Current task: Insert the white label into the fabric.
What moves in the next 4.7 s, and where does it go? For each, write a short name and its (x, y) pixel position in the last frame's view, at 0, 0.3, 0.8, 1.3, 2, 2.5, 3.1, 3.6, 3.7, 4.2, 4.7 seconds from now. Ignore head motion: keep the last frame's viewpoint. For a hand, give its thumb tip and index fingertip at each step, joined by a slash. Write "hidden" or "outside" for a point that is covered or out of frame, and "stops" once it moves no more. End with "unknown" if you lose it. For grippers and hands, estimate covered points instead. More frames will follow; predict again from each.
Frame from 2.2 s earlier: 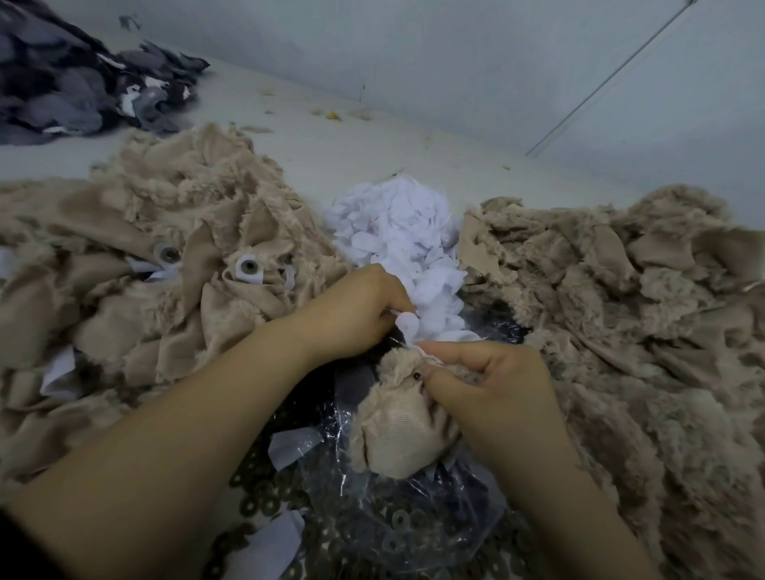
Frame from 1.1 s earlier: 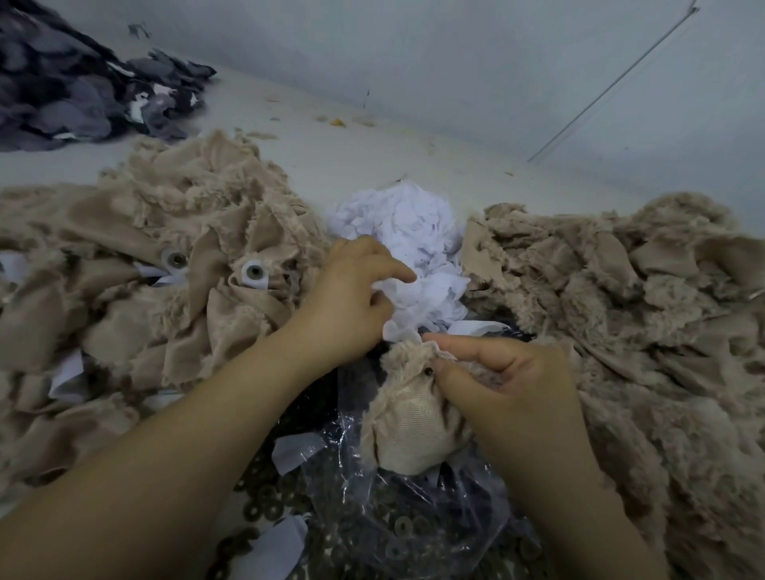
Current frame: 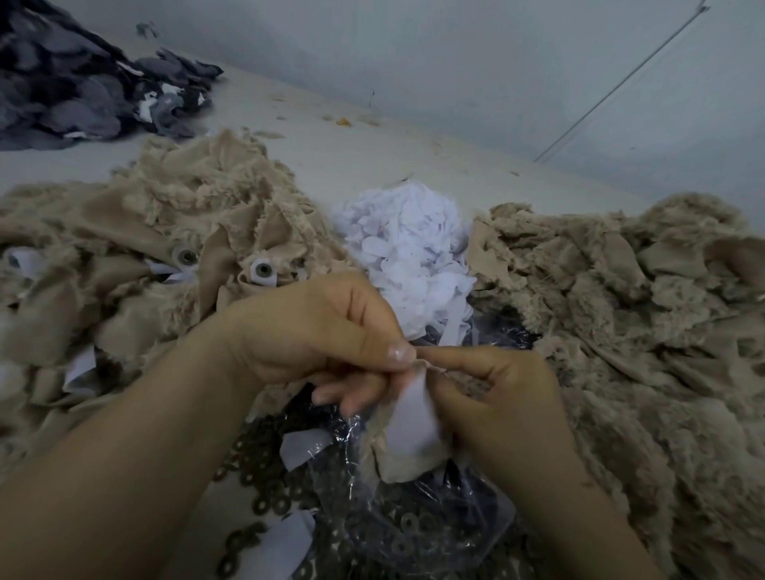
tan plush fabric piece: (404, 442) (408, 422) (417, 408) (408, 431) (431, 408) (436, 404) (427, 400) (424, 401) (424, 401) (425, 423) (421, 419)
white V-shaped label with holes: hidden (411, 313) (416, 320) (472, 354) (473, 375) (473, 377) (411, 349) (430, 364) (431, 365) (437, 369) (429, 346)
white fabric label: (412, 416) (444, 467) stops
left hand: (414, 348)/(408, 387) (408, 302)/(383, 348) (385, 282)/(387, 285) (462, 318)/(470, 308) (431, 341)/(429, 353) (433, 342)/(426, 353) (428, 336)/(423, 353) (427, 334)/(425, 353) (422, 336)/(421, 359) (442, 364)/(446, 350) (417, 355)/(429, 345)
right hand: (425, 374)/(409, 351) (430, 369)/(412, 337) (442, 359)/(466, 326) (427, 376)/(436, 350) (437, 352)/(455, 326) (437, 353)/(453, 330) (425, 347)/(424, 343) (440, 345)/(429, 349) (436, 343)/(431, 341) (431, 355)/(425, 362) (420, 352)/(417, 373)

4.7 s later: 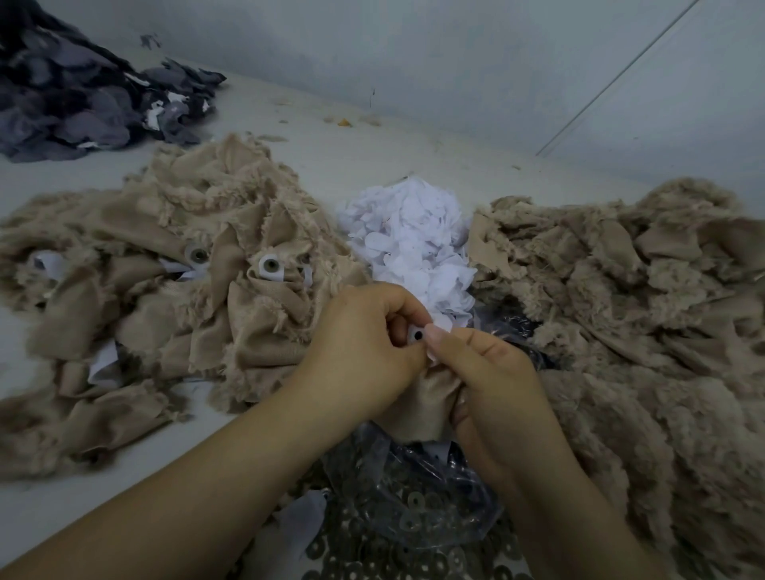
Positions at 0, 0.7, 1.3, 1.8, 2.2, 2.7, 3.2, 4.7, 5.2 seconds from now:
tan plush fabric piece: (424, 401) (418, 393) (386, 405) (384, 407) (385, 407) (380, 412) (391, 433) (377, 433) (378, 439)
white V-shaped label with holes: (430, 331) (456, 345) (431, 357) (430, 357) (431, 362) (427, 365) (430, 366) (419, 367) (398, 415)
left hand: (420, 341)/(431, 331) (399, 353)/(397, 349) (334, 500)/(326, 496) (324, 439)/(315, 452) (308, 441)/(313, 438) (319, 417)/(325, 420) (370, 378)/(373, 374) (369, 381)/(369, 369) (371, 401)/(358, 403)
right hand: (421, 336)/(420, 358) (427, 343)/(420, 337) (400, 355)/(396, 358) (400, 358)/(396, 361) (399, 363)/(399, 363) (393, 367)/(392, 365) (387, 372)/(389, 369) (369, 368)/(383, 347) (386, 378)/(375, 366)

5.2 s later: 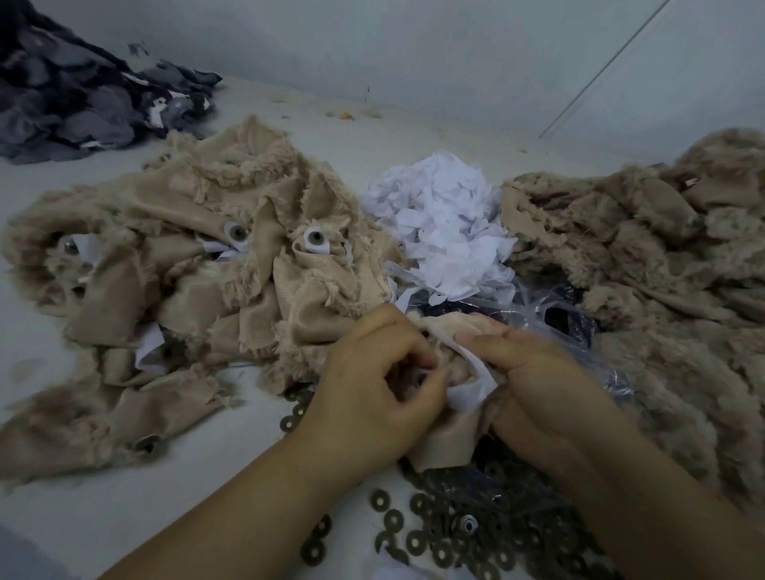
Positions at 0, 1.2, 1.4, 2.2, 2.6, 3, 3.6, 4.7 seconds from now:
tan plush fabric piece: (452, 407) (429, 418) (426, 410) (430, 419) (430, 402) (441, 378) (443, 378) (460, 361)
white V-shaped label with holes: (470, 380) (426, 387) (432, 379) (422, 383) (426, 360) (444, 348) (442, 369) (431, 361)
left hand: (446, 364)/(430, 368) (416, 328)/(435, 300) (405, 315)/(420, 291) (447, 332)/(431, 361) (418, 331)/(417, 325) (424, 335)/(432, 321) (435, 344)/(439, 341) (433, 337)/(430, 357)
right hand: (451, 344)/(431, 337) (430, 342)/(416, 320) (428, 362)/(428, 319) (424, 361)/(441, 304) (451, 326)/(444, 320) (468, 329)/(451, 297) (451, 339)/(471, 326) (455, 322)/(421, 310)

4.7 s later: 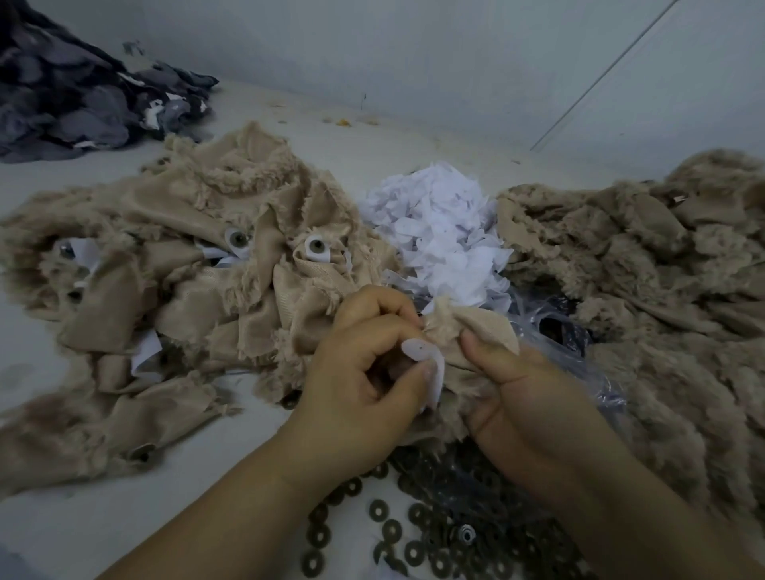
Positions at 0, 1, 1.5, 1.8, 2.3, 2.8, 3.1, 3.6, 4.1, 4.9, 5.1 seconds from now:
tan plush fabric piece: (460, 371) (440, 378) (438, 384) (444, 388) (444, 391) (439, 393) (441, 389) (438, 387) (428, 366) (436, 370) (436, 368)
white V-shaped label with holes: (432, 371) (449, 396) (450, 401) (454, 403) (449, 403) (442, 399) (446, 384) (440, 378) (430, 359) stops
dark ring washer: hidden hidden (418, 388) hidden hidden hidden hidden (419, 375) (411, 359) stops
left hand: (434, 348)/(431, 367) (415, 325)/(426, 343) (404, 324)/(413, 350) (434, 340)/(422, 339) (438, 355)/(434, 342) (435, 356)/(432, 350) (413, 346)/(408, 349) (410, 339)/(411, 338) (398, 330)/(399, 324) (409, 335)/(403, 325) (405, 332)/(402, 322)
right hand: (455, 333)/(421, 319) (448, 341)/(430, 320) (429, 357)/(414, 336) (439, 362)/(430, 347) (440, 349)/(423, 329) (444, 353)/(423, 331) (452, 345)/(430, 330) (455, 342)/(440, 327) (465, 382)/(483, 396) (478, 344)/(473, 346) (445, 380)/(444, 368)

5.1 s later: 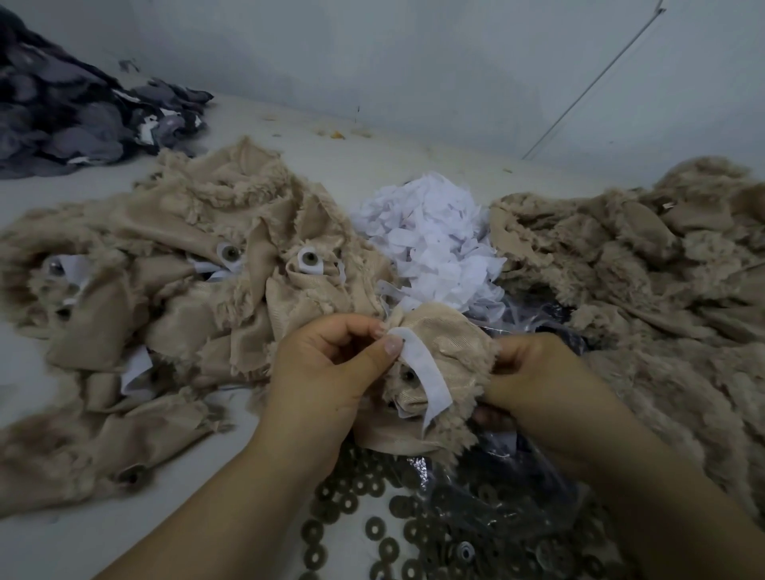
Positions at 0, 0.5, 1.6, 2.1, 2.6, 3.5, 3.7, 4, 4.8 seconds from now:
tan plush fabric piece: (430, 380) (447, 392) (447, 407) (445, 406) (440, 408) stops
white V-shaped label with holes: (428, 373) (438, 395) (442, 407) (449, 412) (445, 406) (440, 407) (440, 407) (442, 413) (435, 413)
dark ring washer: (409, 375) (420, 395) hidden hidden (418, 409) hidden hidden hidden hidden
left hand: (398, 344)/(395, 334) (420, 356)/(419, 350) (418, 361)/(437, 352) (420, 364)/(422, 363) (418, 361)/(424, 358) (416, 358)/(421, 358) (416, 358)/(430, 366) (444, 368)/(439, 366) (420, 357)/(423, 367)
right hand: (440, 392)/(439, 380) (448, 375)/(424, 343) (443, 349)/(421, 352) (448, 347)/(428, 357) (425, 367)/(421, 371) (432, 367)/(417, 359) stops

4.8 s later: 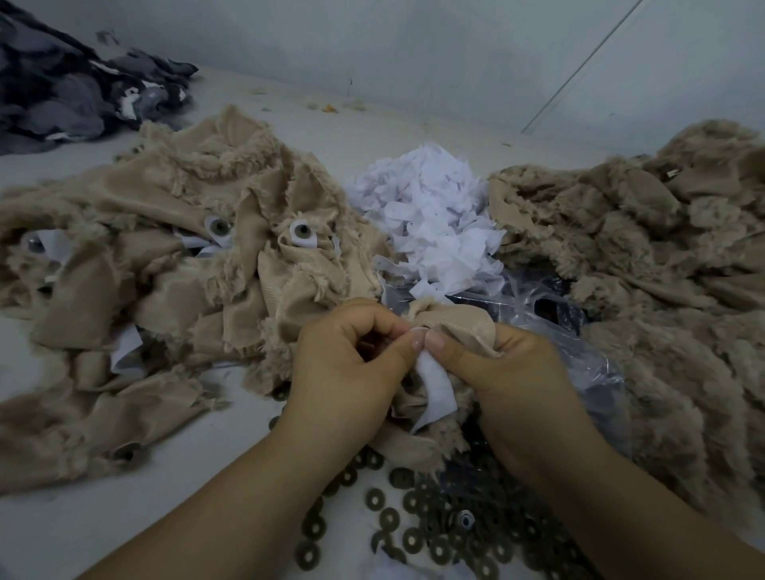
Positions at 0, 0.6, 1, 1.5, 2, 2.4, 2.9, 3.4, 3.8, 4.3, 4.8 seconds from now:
tan plush fabric piece: (440, 383) (441, 386) (445, 386) (432, 382) (423, 386) (424, 384) (436, 392) (439, 398) (428, 402) stops
white V-shaped label with holes: (435, 385) (437, 388) (438, 392) (434, 382) (432, 386) (434, 384) (431, 401) (432, 404) (435, 404) (436, 415) (431, 417)
left hand: (419, 330)/(422, 339) (411, 331)/(413, 341) (431, 344)/(433, 337) (399, 387)/(392, 388) (357, 445)/(345, 454) (376, 433)/(370, 449) (418, 348)/(418, 365) (416, 347)/(426, 344) (420, 357)/(424, 346) (428, 369)/(425, 370) (425, 373)/(423, 372)
right hand: (430, 341)/(419, 331) (431, 335)/(423, 328) (437, 333)/(424, 327) (428, 338)/(437, 310) (429, 345)/(433, 297) (432, 344)/(436, 303) (421, 349)/(430, 311) (421, 350)/(429, 316) (424, 344)/(420, 323) (419, 351)/(412, 328) (422, 356)/(404, 337)

